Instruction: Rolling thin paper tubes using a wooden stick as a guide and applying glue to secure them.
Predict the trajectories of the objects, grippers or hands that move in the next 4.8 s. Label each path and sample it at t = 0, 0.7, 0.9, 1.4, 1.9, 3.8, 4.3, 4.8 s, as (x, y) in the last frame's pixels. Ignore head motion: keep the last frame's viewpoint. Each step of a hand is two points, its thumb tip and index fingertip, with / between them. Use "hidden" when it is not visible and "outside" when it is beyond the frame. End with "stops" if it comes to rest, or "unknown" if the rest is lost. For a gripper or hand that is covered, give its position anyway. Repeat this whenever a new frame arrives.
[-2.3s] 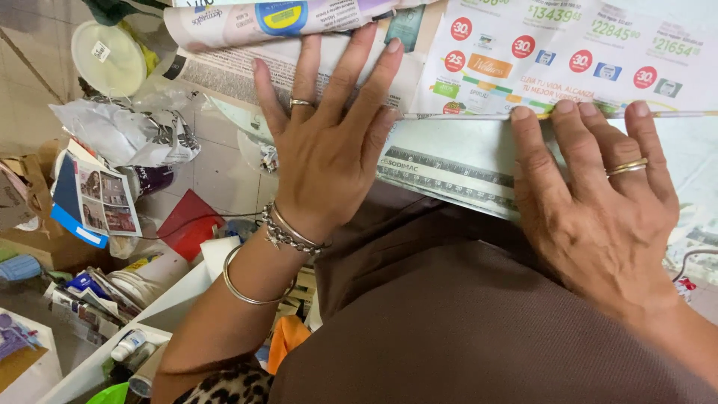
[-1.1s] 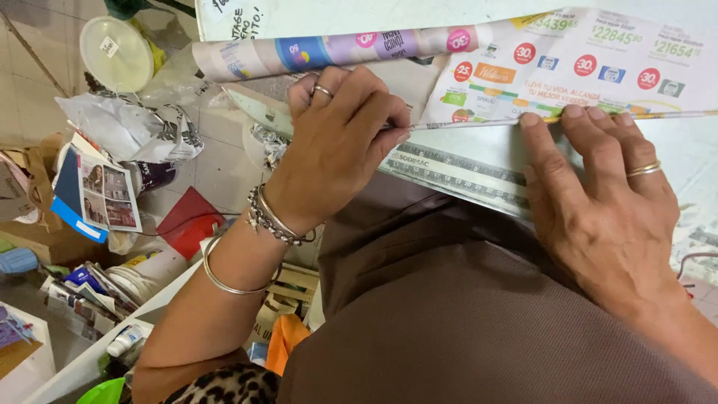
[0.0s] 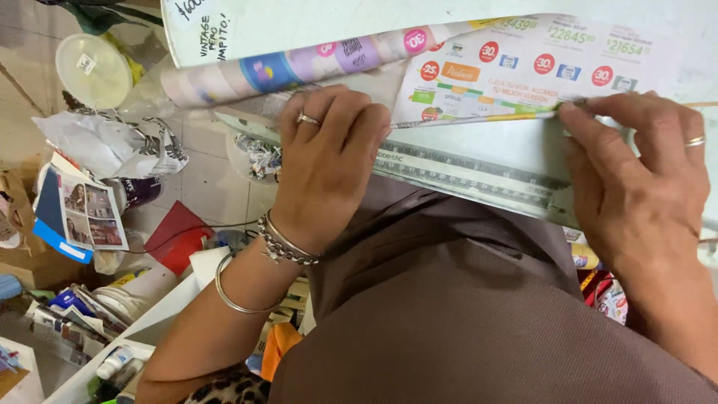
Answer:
printed newspaper flyer sheet: (432, 73) (423, 71) (423, 73) (412, 70) (408, 68) (417, 74) (364, 63) (447, 128)
thin wooden stick: (696, 104) (672, 106) (678, 110) (645, 112) hidden hidden hidden hidden
left hand: (375, 115)/(375, 130) (385, 138)/(376, 136) (379, 122)/(370, 136) (376, 122)/(370, 129) (378, 121)/(371, 129) (380, 126)/(381, 107) (287, 122)/(286, 110) (406, 170)/(410, 145)
right hand: (578, 123)/(568, 107) (559, 130)/(558, 107) (547, 118)/(558, 115) (437, 147)/(441, 113) (443, 148)/(427, 117) (630, 118)/(628, 101) unknown

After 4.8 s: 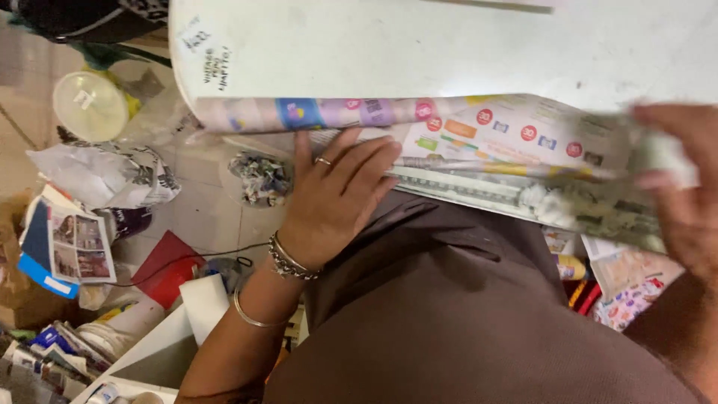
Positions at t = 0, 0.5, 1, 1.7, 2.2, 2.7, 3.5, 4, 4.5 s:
printed newspaper flyer sheet: (426, 132) (407, 127) (583, 45) (575, 105) (630, 256) (595, 141) (506, 129) (496, 145) (511, 122)
left hand: (393, 172)/(394, 148) (467, 164)/(460, 180) (484, 156)/(454, 111) (494, 245)/(507, 113) (530, 244)/(525, 221) (471, 60)/(466, 61) (392, 86)/(395, 97) (396, 179)/(405, 160) (467, 158)/(483, 114)
right hand: (643, 167)/(643, 111) (545, 211)/(539, 162) (574, 160)/(583, 129) (570, 229)/(624, 129) outside (676, 167)/(693, 121) (560, 193)/(613, 171) (513, 133)/(552, 88) (642, 124)/(627, 78)

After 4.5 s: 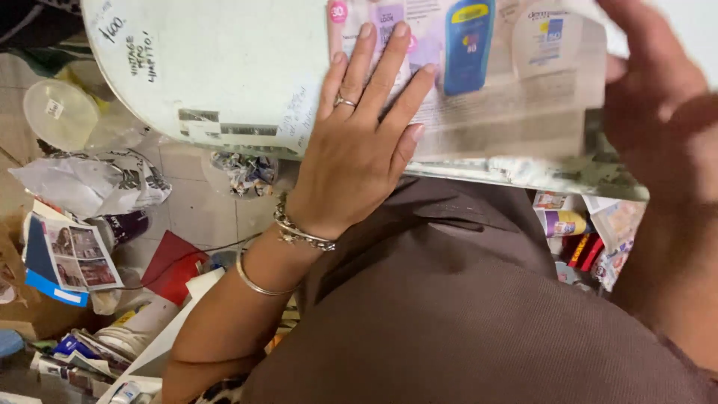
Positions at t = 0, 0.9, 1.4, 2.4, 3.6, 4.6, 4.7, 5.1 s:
printed newspaper flyer sheet: (466, 73) (464, 66) (464, 59) (460, 80) (453, 70) (440, 99) (447, 97) (477, 97)
left hand: (421, 120)/(434, 67) (485, 131)/(491, 58) (481, 148)/(488, 70) (441, 122)/(435, 46) (437, 145)/(424, 19) (387, 97)/(411, 57) (375, 106)/(417, 71) (367, 163)/(381, 157)
right hand: (622, 56)/(603, 3) (495, 175)/(501, 158) (572, 92)/(597, 79) (571, 79)/(542, 37) (463, 66)/(491, 28) unknown

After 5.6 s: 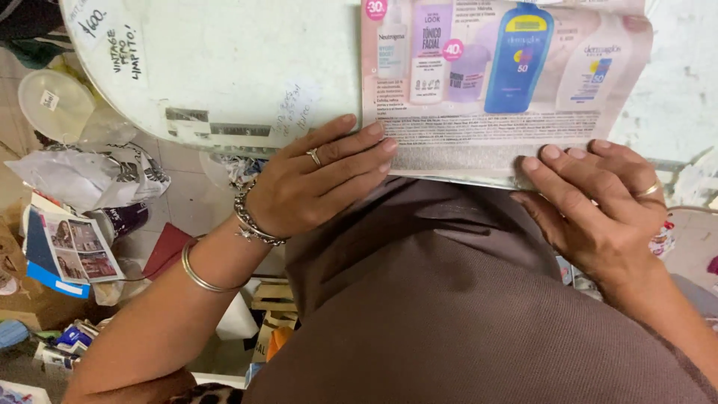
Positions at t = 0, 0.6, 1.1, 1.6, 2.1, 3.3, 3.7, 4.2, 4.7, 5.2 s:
printed newspaper flyer sheet: (499, 90) (489, 74) (489, 67) (484, 62) (491, 63) stops
left hand: (385, 172)/(390, 166) (385, 155)/(385, 146) (373, 136)/(374, 138) (379, 137)/(380, 124) (377, 138)/(377, 130) (383, 128)/(370, 133) (374, 124)/(361, 129) (373, 121)/(357, 134) (372, 121)/(351, 140) (404, 168)/(381, 138)
right hand: (512, 182)/(528, 164) (410, 158)/(396, 124) (441, 190)/(494, 5) (433, 128)/(427, 133) (531, 142)/(553, 137) (561, 130)/(576, 136) (555, 135)/(581, 134) (560, 132)/(582, 133) (552, 136)/(593, 137) (550, 189)/(587, 132)

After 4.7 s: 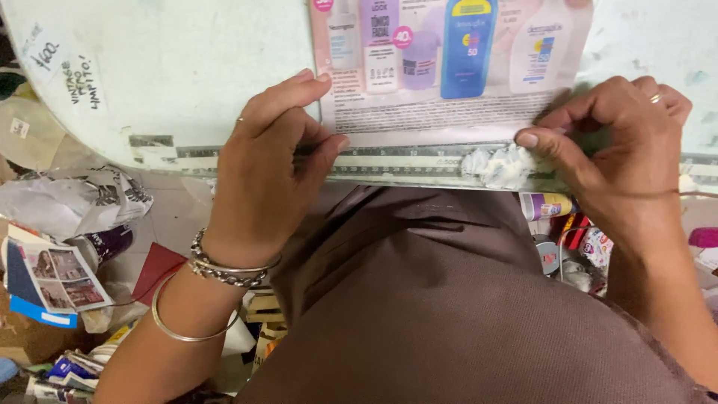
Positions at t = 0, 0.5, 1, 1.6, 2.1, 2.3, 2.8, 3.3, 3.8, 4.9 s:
left hand: (335, 137)/(316, 157) (370, 180)/(344, 154) (358, 158)/(346, 158) (366, 154)/(376, 123) (443, 146)/(425, 70) (457, 162)/(441, 70) (441, 152)/(449, 80) (432, 143)/(448, 82) (429, 141)/(447, 79) (369, 73)/(373, 7)
right hand: (513, 136)/(552, 134) (515, 188)/(544, 131) (531, 172)/(555, 149) (548, 134)/(546, 138) (538, 154)/(544, 152) (536, 159)/(536, 159) (540, 159)/(537, 158) (540, 159)/(536, 160) (457, 90)/(482, 37) (505, 71)/outside

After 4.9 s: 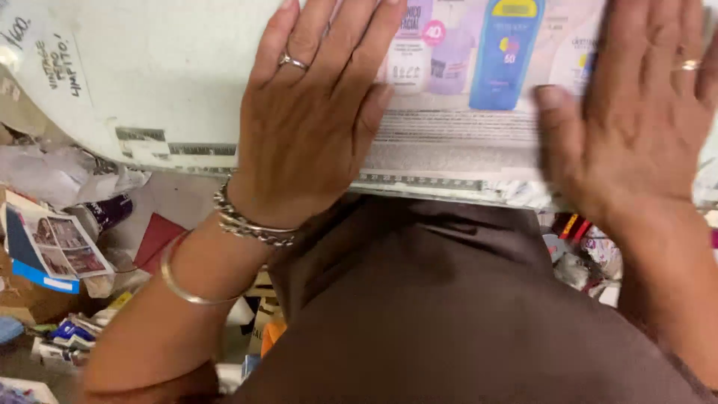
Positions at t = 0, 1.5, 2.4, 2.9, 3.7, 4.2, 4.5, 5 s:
printed newspaper flyer sheet: (482, 73) (467, 104) (455, 71) (463, 38) (458, 42) (447, 49) (449, 48) (445, 55)
pink and black utility knife: hidden hidden hidden hidden hidden hidden (642, 187) (609, 192)
left hand: (388, 80)/(397, 0) (335, 198)/(384, 59) (408, 200)/(448, 196) (461, 170)/(516, 155) (485, 179)/(535, 145) (499, 175)/(535, 132) (509, 174)/(571, 129) (509, 163)/(577, 126)
right hand: (544, 85)/outside (476, 163)/(425, 159) (484, 128)/(491, 99) outside unknown

